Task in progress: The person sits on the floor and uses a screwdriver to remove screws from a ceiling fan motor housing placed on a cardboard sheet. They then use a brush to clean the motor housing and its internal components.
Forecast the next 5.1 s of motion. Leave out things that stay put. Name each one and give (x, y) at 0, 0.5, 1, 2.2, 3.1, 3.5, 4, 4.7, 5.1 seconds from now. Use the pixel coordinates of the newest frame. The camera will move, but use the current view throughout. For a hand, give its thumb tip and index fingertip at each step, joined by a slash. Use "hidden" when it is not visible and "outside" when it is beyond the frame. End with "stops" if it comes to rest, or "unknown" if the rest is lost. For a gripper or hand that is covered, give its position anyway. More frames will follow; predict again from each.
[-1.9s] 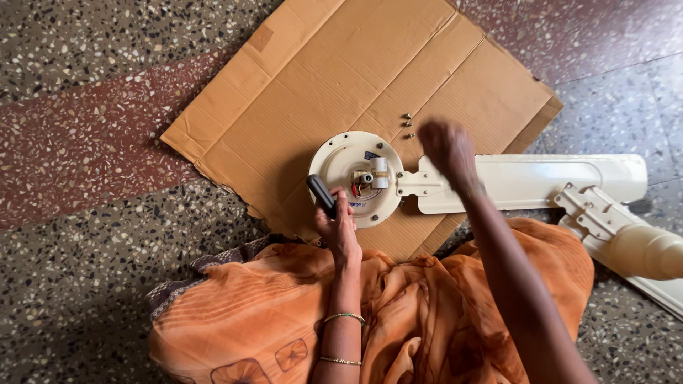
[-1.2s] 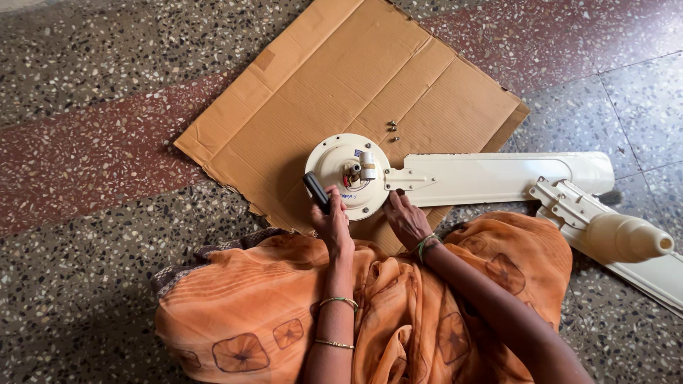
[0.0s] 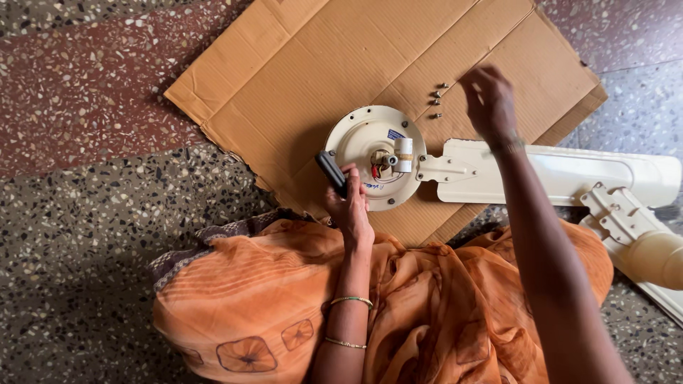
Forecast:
black-handled screwdriver: (333, 175) (347, 187) (430, 214) (506, 199) (514, 205) (532, 215) (455, 210) (484, 117) (489, 195)
small metal screw: hidden hidden hidden hidden hidden (447, 216) (432, 201) (434, 78) (434, 78)
left hand: (353, 171)/(353, 168) (368, 184)/(367, 181) (435, 221)/(422, 218) (459, 199)/(434, 161) (448, 216)/(465, 208) (444, 219)/(443, 207) (429, 198)/(426, 190) (450, 199)/(447, 198) (478, 229)/(470, 222)
right hand: (465, 84)/(460, 85) (469, 199)/(468, 194) (459, 230)/(456, 202) (514, 198)/(527, 182) (524, 204)/(536, 190) (549, 206)/(547, 197) (438, 206)/(438, 197) (467, 86)/(469, 73) (489, 163)/(482, 158)

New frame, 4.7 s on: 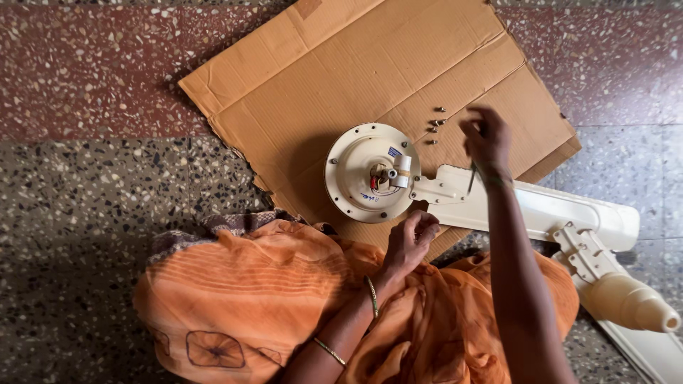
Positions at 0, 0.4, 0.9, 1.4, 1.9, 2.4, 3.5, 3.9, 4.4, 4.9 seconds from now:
black-handled screwdriver: (476, 155) (474, 227) (474, 205) (449, 172) (445, 168) (449, 172) stops
left hand: (439, 227)/(435, 225) (461, 259)/(452, 252) (428, 222)/(428, 220) (435, 213)/(426, 194) (441, 215)/(425, 191) (442, 216)/(426, 189) (443, 213)/(426, 188) stops
right hand: (464, 124)/(467, 113) (477, 197)/(471, 192) (483, 209)/(497, 188) (458, 174)/(464, 156) (454, 170)/(459, 151) (450, 163)/(472, 164) (447, 160)/(471, 169) (451, 173)/(450, 173) (448, 166)/(454, 153) (454, 173)/(457, 152)

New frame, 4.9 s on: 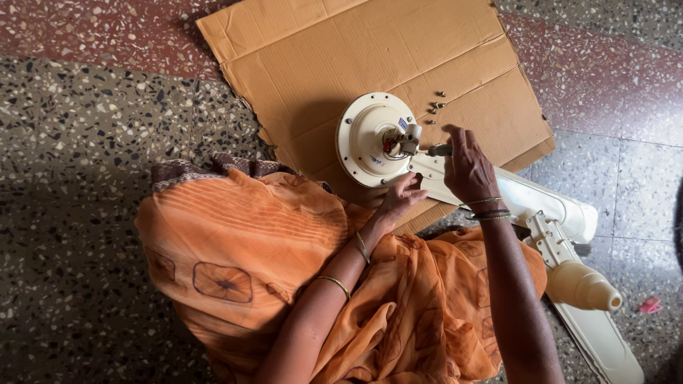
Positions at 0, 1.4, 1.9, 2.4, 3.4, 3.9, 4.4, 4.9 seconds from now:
right hand: (443, 151)/(449, 131) (441, 144)/(456, 154) (444, 140)/(465, 127) (439, 149)/(466, 125) (449, 152)/(460, 124) (445, 150)/(462, 121) (447, 149)/(458, 133) (439, 145)/(457, 131)

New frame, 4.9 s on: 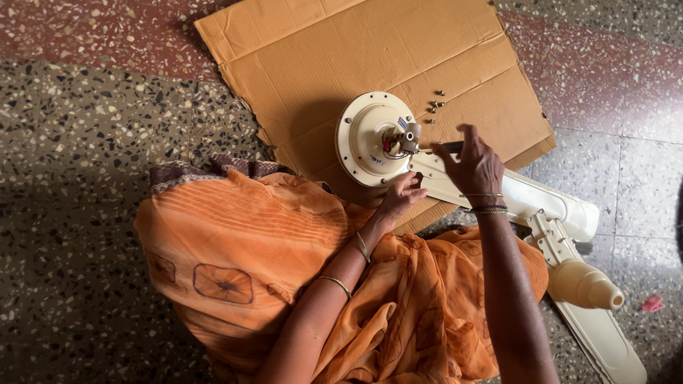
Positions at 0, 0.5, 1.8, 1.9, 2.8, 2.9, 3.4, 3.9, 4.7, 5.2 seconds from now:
black-handled screwdriver: (445, 147) (445, 147) (443, 149) (444, 149) (443, 145) (444, 146) (442, 152) (440, 151) (454, 161) (428, 164)
left hand: (427, 191)/(413, 172) (427, 192)/(412, 172) (426, 192)/(412, 173) (426, 192)/(412, 173) (425, 192)/(412, 173) (425, 192)/(411, 173) (425, 193)/(410, 174) (424, 193)/(410, 175) (420, 193)/(407, 175) (412, 197)/(403, 179)
right hand: (438, 142)/(456, 129) (440, 141)/(457, 131) (442, 152)/(453, 122) (437, 147)/(457, 123) (443, 152)/(455, 127) (441, 145)/(457, 129) (445, 148)/(450, 128) (444, 146)/(456, 137) (458, 162)/(466, 156) (417, 164)/(422, 158)

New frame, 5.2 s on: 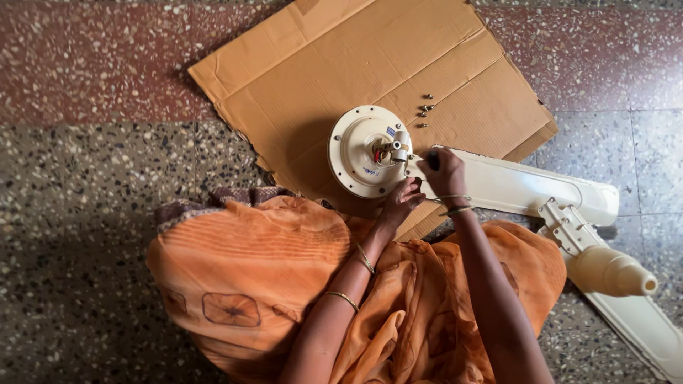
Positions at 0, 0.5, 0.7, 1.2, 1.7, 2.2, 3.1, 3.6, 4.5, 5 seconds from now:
black-handled screwdriver: (430, 160) (418, 158) (416, 158) (414, 159) (413, 159) (429, 154) (446, 196) (441, 195) (518, 164) (488, 178)
single white fan blade: (514, 188) (514, 188) (514, 188) (514, 188) (514, 188) (514, 188) (514, 188) (537, 204) (586, 187) (581, 187)
left hand: (423, 195)/(412, 178) (420, 198)/(411, 179) (420, 197)/(410, 179) (422, 198)/(419, 180) (423, 197)/(411, 178) (423, 196)/(412, 180) (424, 200)/(416, 182) (414, 220)/(412, 207) (423, 212)/(420, 200) (418, 218)/(416, 205)
right hand: (419, 162)/(424, 156) (410, 161)/(418, 156) (410, 163)/(419, 157) (408, 163)/(421, 159) (409, 167)/(419, 155) (424, 150)/(427, 146) (441, 194)/(447, 184) (434, 189)/(436, 169) (516, 149)/(522, 137) (483, 169)/(480, 162)

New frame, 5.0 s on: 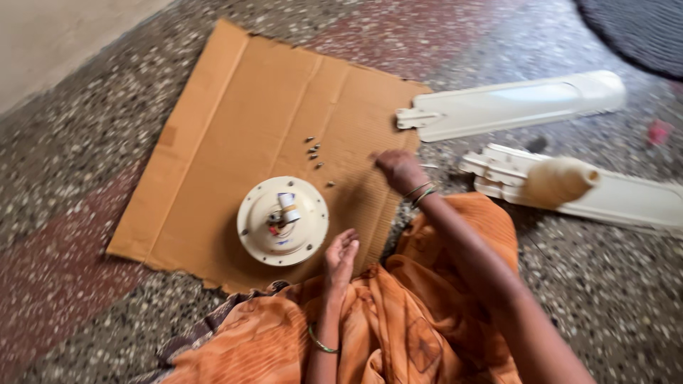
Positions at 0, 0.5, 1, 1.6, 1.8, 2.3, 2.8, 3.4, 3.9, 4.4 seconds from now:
black-handled screwdriver: (400, 163) (375, 197) (372, 192) stops
red-handled paintbrush: (535, 147) (535, 147) (535, 147) (535, 147) (535, 147) (515, 148) (460, 130) (292, 215) (244, 245) (262, 225)
stack of white fan blades with cone canopy: (582, 190) (582, 190) (589, 197) (589, 209) (586, 211) (577, 201) stops
left hand: (355, 243)/(352, 231) (351, 248)/(349, 236) (346, 249)/(345, 239) (345, 249)/(343, 239) (345, 250)/(343, 240) (367, 274)/(368, 258) (289, 274)/(291, 258) (233, 240)/(223, 235) (231, 232)/(234, 230) (234, 235)/(235, 231)
right hand: (381, 165)/(375, 161) (380, 205)/(374, 182) (451, 177)/(450, 147) (456, 185)/(454, 181) (447, 190)/(457, 186) (485, 167)/(496, 161) (464, 152)/(466, 142) (349, 192)/(351, 183) (293, 221)/(294, 215) (300, 205)/(301, 206)

